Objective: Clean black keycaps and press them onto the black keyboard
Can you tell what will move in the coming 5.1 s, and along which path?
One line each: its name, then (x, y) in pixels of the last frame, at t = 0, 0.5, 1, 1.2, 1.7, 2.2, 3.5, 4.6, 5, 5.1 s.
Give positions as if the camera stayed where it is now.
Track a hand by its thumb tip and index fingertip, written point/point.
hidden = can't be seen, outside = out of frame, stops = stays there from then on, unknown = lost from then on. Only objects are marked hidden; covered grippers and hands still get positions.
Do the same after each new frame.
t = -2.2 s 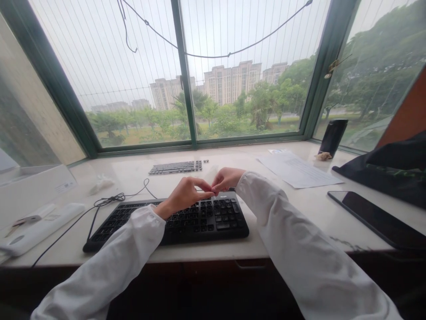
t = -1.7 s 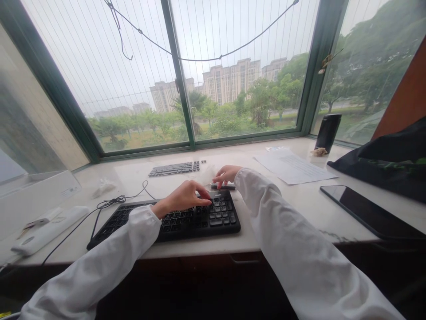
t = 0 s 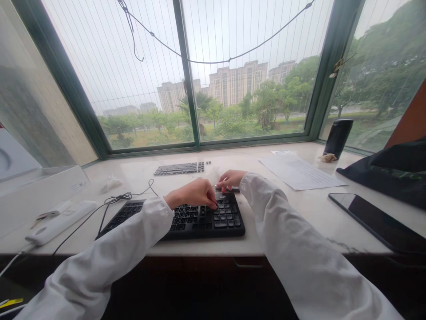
white cleaning wipe: (212, 176) (212, 176) (212, 176) (212, 176) (212, 176) (212, 176) (188, 171) (188, 174) (196, 173) (199, 174)
black keycap: hidden hidden hidden hidden hidden hidden hidden (207, 160) (197, 172) (202, 176)
left hand: (217, 208)/(217, 206) (217, 207)/(215, 205) (216, 208)/(213, 207) (216, 209)/(214, 207) (216, 202)/(213, 201) (217, 209)/(211, 202) (184, 166)/(185, 172) (182, 171)/(182, 174) (194, 169)/(195, 176) (198, 173)/(197, 179)
right hand: (214, 190)/(218, 189) (218, 209)/(219, 204) (217, 209)/(222, 204) (218, 210)/(222, 204) (221, 193)/(227, 191) (223, 182)/(227, 183) (194, 168)/(196, 165) (207, 161)/(207, 159) (198, 174)/(198, 172) (198, 177)/(199, 176)

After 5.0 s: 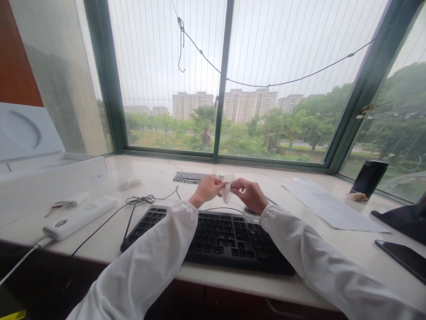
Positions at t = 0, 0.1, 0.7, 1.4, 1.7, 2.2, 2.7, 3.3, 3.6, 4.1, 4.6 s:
white cleaning wipe: (227, 188) (231, 190) (231, 197) (220, 200) stops
black keycap: (230, 188) (235, 193) (234, 195) (251, 194) (258, 218) (256, 222) stops
left hand: (230, 184)/(227, 191) (234, 189)/(229, 196) (227, 194)/(228, 198) (216, 197)/(216, 196) (218, 194)/(217, 189) (220, 195)/(216, 195) stops
right hand: (231, 190)/(231, 188) (232, 193)/(232, 192) (231, 197)/(235, 197) (249, 197)/(251, 196) (258, 218)/(258, 218) (256, 224)/(257, 224) stops

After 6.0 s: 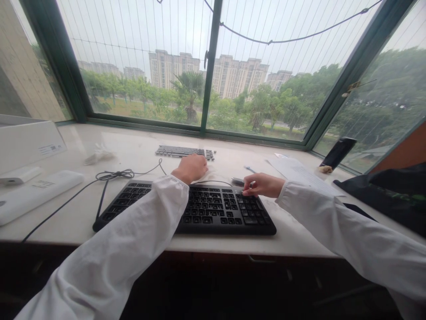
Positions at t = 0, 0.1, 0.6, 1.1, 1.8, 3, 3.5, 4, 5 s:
left hand: (208, 169)/(204, 170) (208, 169)/(204, 171) (208, 168)/(204, 170) (208, 168)/(204, 169) (208, 168)/(204, 169) (208, 168)/(205, 169) (208, 168)/(204, 169) (207, 168)/(203, 170) (200, 164)/(198, 166)
right hand: (242, 195)/(246, 193) (241, 195)/(248, 193) (242, 196)/(247, 192) (245, 193)/(249, 192) (247, 194)/(249, 196) (256, 214)/(258, 216) (246, 203)/(248, 203) (235, 173)/(236, 175) (217, 150)/(218, 149)

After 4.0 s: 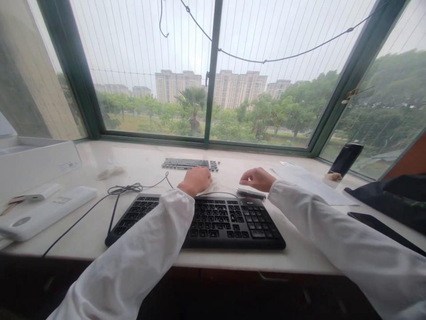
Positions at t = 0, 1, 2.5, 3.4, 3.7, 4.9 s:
white cleaning wipe: (212, 185) (207, 184) (225, 176) (230, 174) (228, 177) (221, 174)
black keycap: hidden (222, 160) (228, 174) (232, 174) (232, 175) (230, 172)
left hand: (211, 180)/(208, 182) (205, 176)/(203, 178) (229, 173)/(225, 176) (233, 175)/(230, 179) (236, 175)/(231, 179) (218, 171)/(221, 175)
right hand: (240, 184)/(241, 185) (221, 161)/(222, 159) (225, 175)/(227, 173) (230, 174)/(233, 173) stops

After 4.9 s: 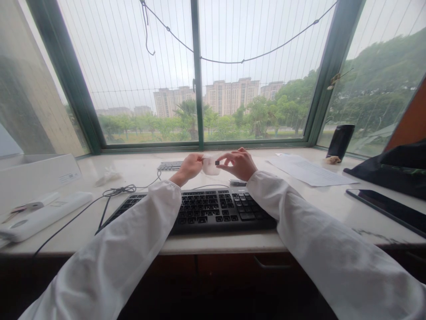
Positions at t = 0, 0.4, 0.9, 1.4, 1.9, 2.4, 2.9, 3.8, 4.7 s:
white cleaning wipe: (210, 166) (201, 179) stops
black keycap: (217, 163) (232, 185) (234, 193) stops
left hand: (206, 163)/(210, 168) (198, 174)/(202, 171) (202, 177)/(201, 180) (202, 178)/(202, 179) (202, 178)/(203, 178) (201, 177)/(202, 177) stops
right hand: (217, 167)/(218, 162) (230, 186)/(229, 183) (236, 197)/(235, 194) (237, 198)/(236, 193) (235, 197)/(234, 193) stops

